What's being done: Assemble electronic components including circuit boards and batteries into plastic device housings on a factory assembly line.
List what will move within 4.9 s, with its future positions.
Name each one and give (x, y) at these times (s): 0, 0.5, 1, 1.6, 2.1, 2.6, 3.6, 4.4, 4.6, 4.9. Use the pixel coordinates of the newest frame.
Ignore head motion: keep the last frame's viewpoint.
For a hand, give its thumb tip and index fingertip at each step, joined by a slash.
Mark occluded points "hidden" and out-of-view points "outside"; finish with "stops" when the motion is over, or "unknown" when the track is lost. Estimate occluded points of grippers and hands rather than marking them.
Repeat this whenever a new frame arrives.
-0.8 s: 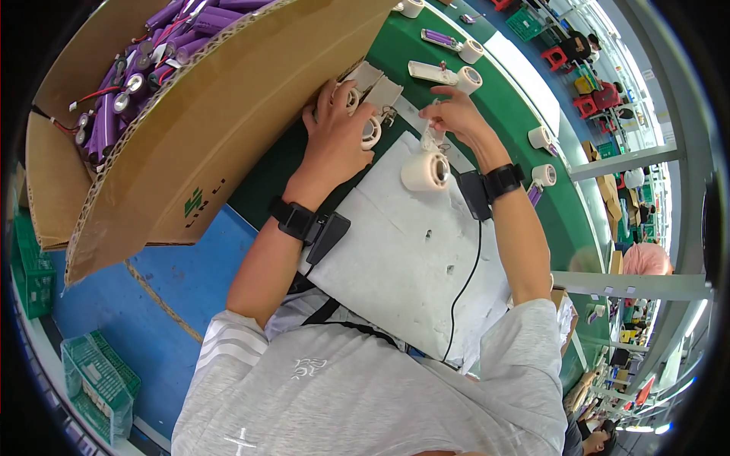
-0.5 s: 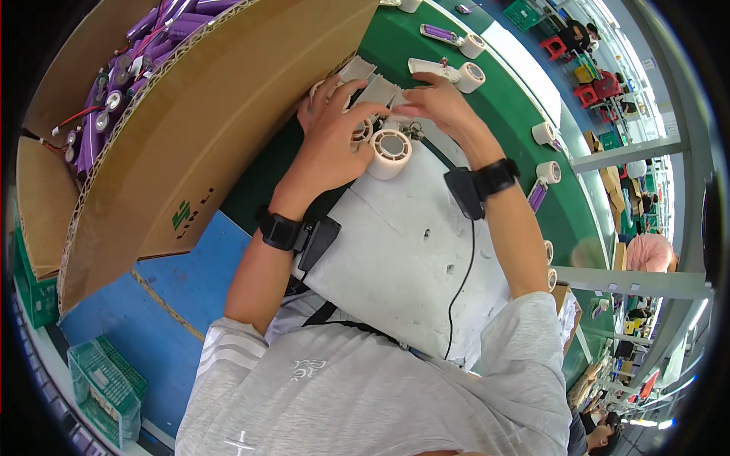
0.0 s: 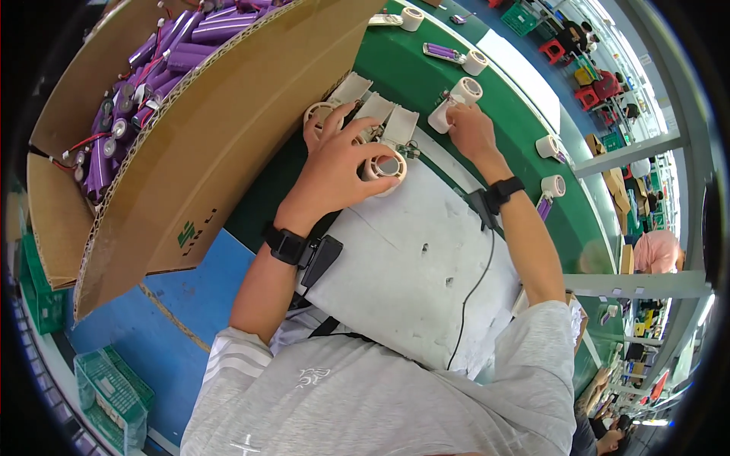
white handheld fan housing: (454, 105) (429, 152) stops
white handheld fan housing: (396, 19) (396, 19) (396, 19) (441, 68) (498, 214) (467, 275) stops
left hand: (387, 182)/(387, 159) (375, 167)/(375, 149) (366, 160)/(366, 150) (370, 149)/(370, 144) (173, 226)/(127, 186) (249, 175)/(256, 140) (221, 39)/(233, 8) (216, 29)/(229, 4) stops
right hand: (460, 124)/(455, 118) (436, 188)/(433, 178) (427, 82)/(418, 66) (446, 100)/(459, 99) (497, 241)/(505, 241) (433, 298)/(444, 300) (430, 294)/(435, 296) stops

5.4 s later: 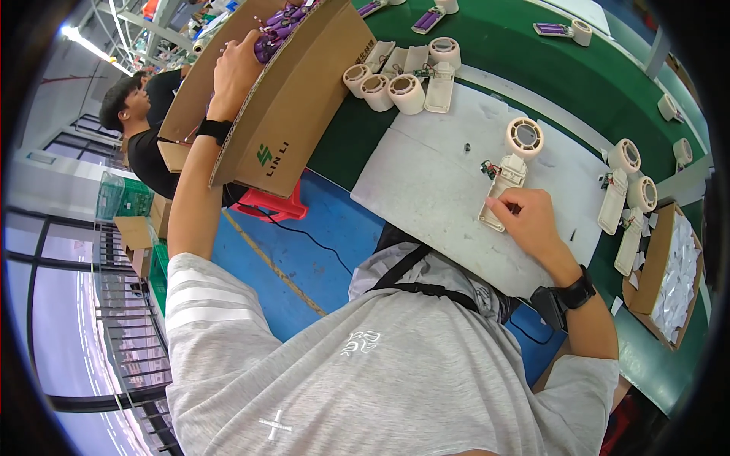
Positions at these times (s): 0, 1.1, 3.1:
bunch of purple batteries: (266, 48) (175, 87) (368, 129)
left hand: (263, 53)/(260, 33) (120, 59)/(103, 37) (356, 133)/(358, 120)

